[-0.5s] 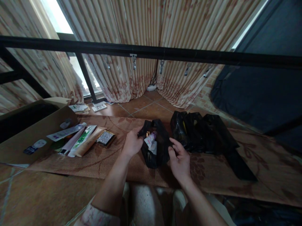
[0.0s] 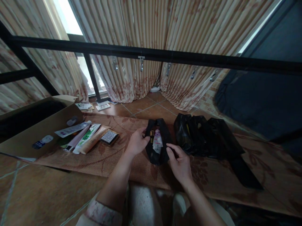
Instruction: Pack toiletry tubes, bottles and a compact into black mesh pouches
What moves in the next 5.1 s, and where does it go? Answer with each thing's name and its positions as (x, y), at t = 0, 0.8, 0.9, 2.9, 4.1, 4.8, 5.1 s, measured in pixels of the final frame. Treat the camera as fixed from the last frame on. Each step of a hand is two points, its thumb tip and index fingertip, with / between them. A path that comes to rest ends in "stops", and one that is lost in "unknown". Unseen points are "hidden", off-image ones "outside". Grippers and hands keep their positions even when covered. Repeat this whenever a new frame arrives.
glittery square compact: (109, 137) (109, 137) (109, 137) (138, 148) (132, 147) stops
small pink and white tube: (157, 139) (157, 139) (157, 139) (157, 139) (157, 134) (160, 129) (163, 133)
left hand: (149, 138)/(152, 130) (149, 140)/(152, 129) (147, 141)/(152, 129) (144, 131)/(141, 128) (152, 141)/(152, 140) (158, 131)/(159, 128) (163, 135)/(163, 127)
right hand: (169, 149)/(166, 145) (166, 150)/(165, 145) (167, 150)/(165, 145) (170, 150)/(167, 146) (171, 151)/(168, 148) (167, 152)/(164, 147) (163, 154)/(163, 144)

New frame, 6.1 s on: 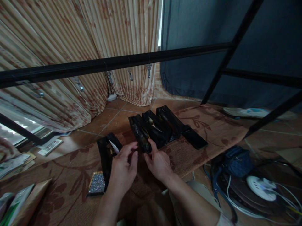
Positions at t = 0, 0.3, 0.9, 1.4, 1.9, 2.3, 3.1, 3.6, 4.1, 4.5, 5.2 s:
black mesh pouch: (140, 133) (141, 134) (148, 150) (151, 155) (150, 156) (151, 156) (144, 150) (143, 138) (139, 135) (139, 132) (139, 132)
black mesh pouch: (154, 128) (154, 128) (154, 128) (154, 128) (154, 128) (154, 128) (154, 128) (154, 128) (154, 130) (156, 129) (161, 145)
left hand: (135, 153)/(137, 143) (141, 155)/(146, 140) (143, 173)/(146, 172) (142, 187)/(148, 185) (143, 185)/(147, 186) (143, 186)/(147, 186) (144, 171)/(145, 163) (144, 155)/(129, 142) (143, 150)/(138, 146) (149, 157)/(143, 154) (159, 155)/(153, 150)
right hand: (147, 154)/(149, 140) (152, 153)/(150, 145) (163, 163)/(164, 159) (168, 173)/(166, 171) (168, 176)/(168, 173) (168, 175)/(167, 171) (160, 165)/(156, 158) (154, 151)/(154, 135) (159, 145)/(159, 133) (161, 144)/(161, 133) (167, 168)/(161, 160)

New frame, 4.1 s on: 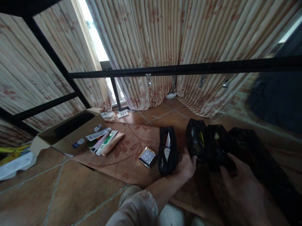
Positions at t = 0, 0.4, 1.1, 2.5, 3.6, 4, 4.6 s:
black mesh pouch: (218, 147) (221, 147) (227, 168) (227, 176) (222, 176) stops
dark bottle with white cap: hidden hidden hidden (218, 177) (213, 182) (211, 181) (208, 173)
left hand: (196, 157)/(190, 150) (198, 168)/(190, 160) (220, 176)/(213, 166) (216, 182)/(220, 175) (212, 185)/(215, 183) (210, 183)/(212, 182) (207, 176)/(207, 170)
right hand: (223, 166)/(228, 153) (225, 167)/(229, 155) (231, 197)/(222, 183) (248, 197)/(239, 182) (227, 191)/(233, 177) (230, 190)/(232, 179) (234, 192)/(234, 178)

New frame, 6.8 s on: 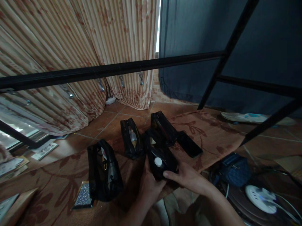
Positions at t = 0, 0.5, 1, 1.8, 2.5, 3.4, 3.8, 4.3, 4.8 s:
black mesh pouch: (160, 156) (151, 138) (147, 134) stops
black mesh pouch: (163, 127) (163, 127) (163, 127) (168, 158) (172, 162) (172, 165) stops
dark bottle with white cap: (158, 162) (150, 144) (145, 139) stops
left hand: (165, 178)/(149, 154) (154, 166)/(149, 152) (151, 167)/(146, 154) (166, 171)/(162, 168) (167, 172)/(169, 176) (168, 173)/(171, 180) (166, 163)/(169, 166) (170, 175)/(166, 171) (156, 187)/(155, 172)
right hand: (164, 174)/(164, 157) (157, 155)/(158, 145) (168, 142)/(168, 135) (176, 188)/(176, 184) (171, 149)/(170, 147) (178, 191)/(176, 191) (177, 205)/(177, 202) (189, 214)/(187, 213) (202, 186)/(189, 173)

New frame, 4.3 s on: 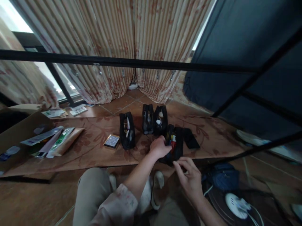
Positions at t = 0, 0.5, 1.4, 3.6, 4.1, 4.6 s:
black mesh pouch: (172, 144) (174, 145) (177, 142) (181, 141) (175, 123) (172, 119)
left hand: (170, 147)/(167, 145) (159, 149)/(161, 141) unknown
right hand: (175, 164)/(174, 165) (189, 160)/(183, 150) (189, 158)/(183, 151) (182, 159)/(183, 147) (176, 135)/(176, 130) (179, 130)/(184, 127)

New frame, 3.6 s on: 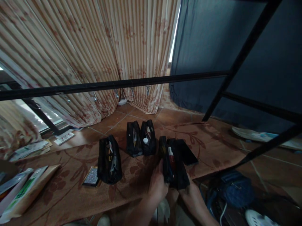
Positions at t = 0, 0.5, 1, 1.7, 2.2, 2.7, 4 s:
black mesh pouch: (109, 159) (109, 159) (109, 159) (109, 159) (110, 161) (110, 163) (114, 164)
black mesh pouch: (173, 163) (164, 138) (160, 135) stops
small black and gold cosmetic tube: (110, 157) (110, 157) (110, 157) (102, 165) (103, 172) (98, 166) (97, 168)
right hand: (179, 185)/(177, 167) (168, 152)/(167, 146) (170, 147)/(174, 142) (113, 165)/(111, 159) (108, 166)/(112, 172) (113, 167)/(110, 167) (112, 170)/(114, 168)

